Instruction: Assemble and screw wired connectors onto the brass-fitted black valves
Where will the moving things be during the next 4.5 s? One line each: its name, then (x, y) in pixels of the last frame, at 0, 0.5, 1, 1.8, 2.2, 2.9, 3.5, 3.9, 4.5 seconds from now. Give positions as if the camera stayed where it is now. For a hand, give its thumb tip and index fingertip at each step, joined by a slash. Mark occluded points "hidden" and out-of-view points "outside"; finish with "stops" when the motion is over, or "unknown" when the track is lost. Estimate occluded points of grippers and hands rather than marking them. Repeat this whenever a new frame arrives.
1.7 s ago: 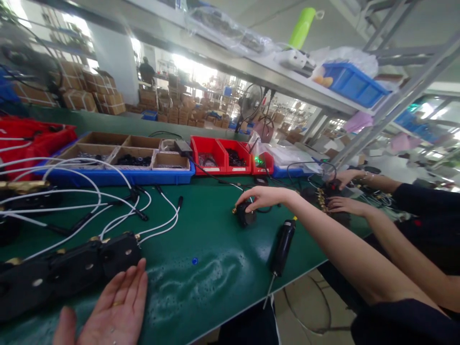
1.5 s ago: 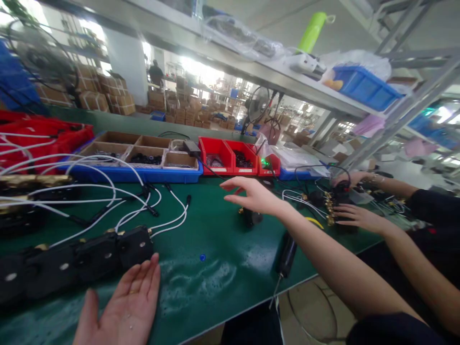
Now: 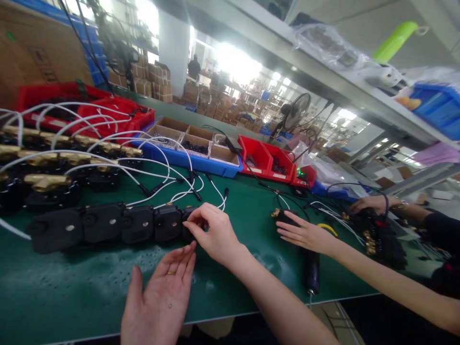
black valve with brass fitting and white wire: (189, 223) (189, 223) (189, 223) (189, 223) (189, 223) (189, 223) (192, 223) (213, 228) (293, 213)
right hand: (184, 223)/(190, 227) (183, 225)/(193, 224) (185, 225)/(190, 227) (194, 219)/(193, 225) (192, 221)/(191, 226) (185, 223)/(188, 226) (184, 222)/(183, 211) (210, 238)/(203, 227) (294, 212)/(283, 207)

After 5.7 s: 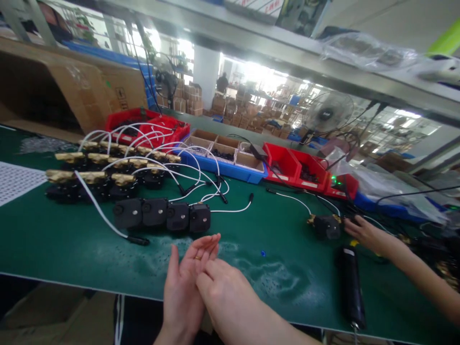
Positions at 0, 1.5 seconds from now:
left hand: (178, 243)/(209, 238) (134, 250)/(173, 246)
right hand: (197, 292)/(194, 282) (193, 219)/(197, 217)

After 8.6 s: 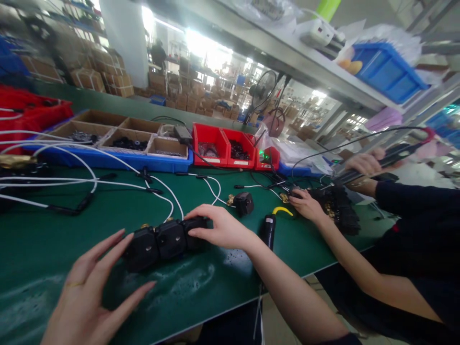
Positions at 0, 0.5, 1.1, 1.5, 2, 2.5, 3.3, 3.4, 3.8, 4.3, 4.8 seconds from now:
black valve with brass fitting and white wire: (197, 233) (217, 220) (227, 209) (227, 209) (227, 209) (227, 209) (227, 209) (227, 209) hidden hidden hidden
black valve with brass fitting and white wire: (171, 240) (185, 235) (191, 235) (197, 239) (198, 239) (192, 235) (188, 232) (188, 233) (192, 235) (196, 238) (195, 237)
black valve with brass fitting and white wire: (141, 249) (164, 243) (169, 245) (179, 250) (179, 247) (172, 246) (169, 244) (168, 245) (173, 248) (178, 250) (178, 249)
right hand: (190, 234)/(184, 222) (211, 219)/(206, 210) (185, 155)/(182, 154) (161, 157)/(166, 156) (164, 156)/(169, 153) (181, 204)/(184, 204) (198, 232)/(194, 235) (199, 218)/(194, 219) (154, 140)/(153, 140) (164, 161)/(168, 158) (164, 158)/(168, 155)

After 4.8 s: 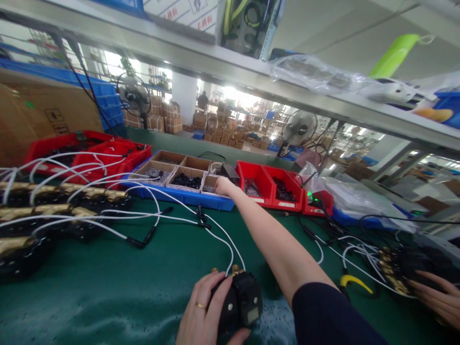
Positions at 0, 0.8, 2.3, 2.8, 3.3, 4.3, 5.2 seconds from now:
black valve with brass fitting and white wire: (248, 298) (248, 295) (248, 294) (246, 293) (245, 292) (247, 288) (251, 293)
black valve with brass fitting and white wire: (228, 310) (226, 306) (227, 307) (226, 304) (226, 301) (219, 297) (225, 299)
left hand: (232, 321)/(231, 280) (239, 311)/(231, 276) (233, 316)/(230, 277) unknown
right hand: (211, 191)/(214, 188) (251, 278)/(254, 282) (213, 187)/(214, 187) (201, 190)/(204, 187) (214, 181)/(217, 182) (228, 316)/(225, 330) outside

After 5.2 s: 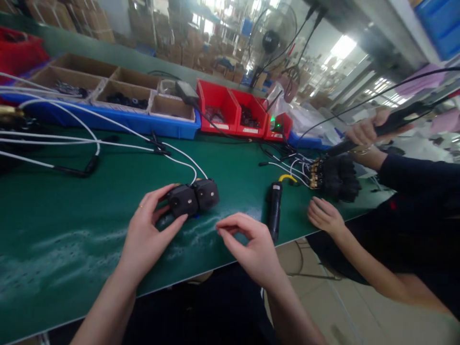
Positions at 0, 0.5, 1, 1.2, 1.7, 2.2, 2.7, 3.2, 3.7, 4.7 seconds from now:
left hand: (186, 211)/(176, 186) (180, 212)/(176, 191) (179, 217)/(179, 194) (185, 212)/(179, 188) (184, 209)/(184, 188) (188, 211)/(185, 189) (188, 211)/(186, 189) (185, 213)/(185, 191) stops
right hand: (223, 229)/(216, 231) (175, 110)/(172, 112) (145, 114)/(150, 111) (148, 115)/(154, 112) (154, 99)/(156, 100) (206, 195)/(203, 197) (195, 211)/(191, 214) (181, 212)/(181, 217) (183, 210)/(183, 214) (180, 210)/(195, 197)

